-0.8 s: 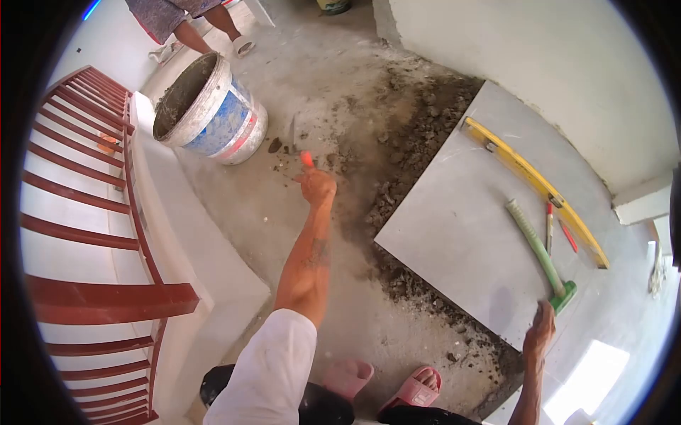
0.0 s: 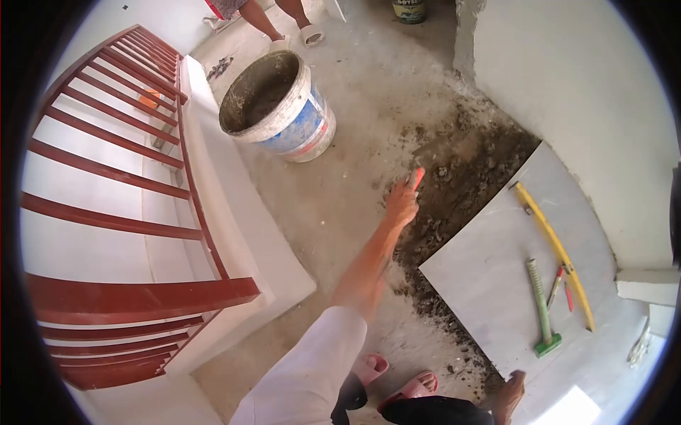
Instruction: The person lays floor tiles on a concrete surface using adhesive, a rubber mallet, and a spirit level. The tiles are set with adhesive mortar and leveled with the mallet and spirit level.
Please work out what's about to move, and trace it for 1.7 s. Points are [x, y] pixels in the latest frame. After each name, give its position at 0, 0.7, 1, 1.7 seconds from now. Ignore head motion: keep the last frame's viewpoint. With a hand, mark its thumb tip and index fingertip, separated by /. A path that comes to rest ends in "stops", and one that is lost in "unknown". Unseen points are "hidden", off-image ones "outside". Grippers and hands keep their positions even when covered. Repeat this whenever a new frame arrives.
trowel with orange handle: [418, 176] [418, 163] [418, 163] hidden
left hand: [414, 198]/[409, 172] [239, 371]/[263, 203] [289, 65]/[302, 67] [314, 21]/[313, 31]
right hand: [513, 378]/[510, 378] [341, 351]/[378, 255] outside outside

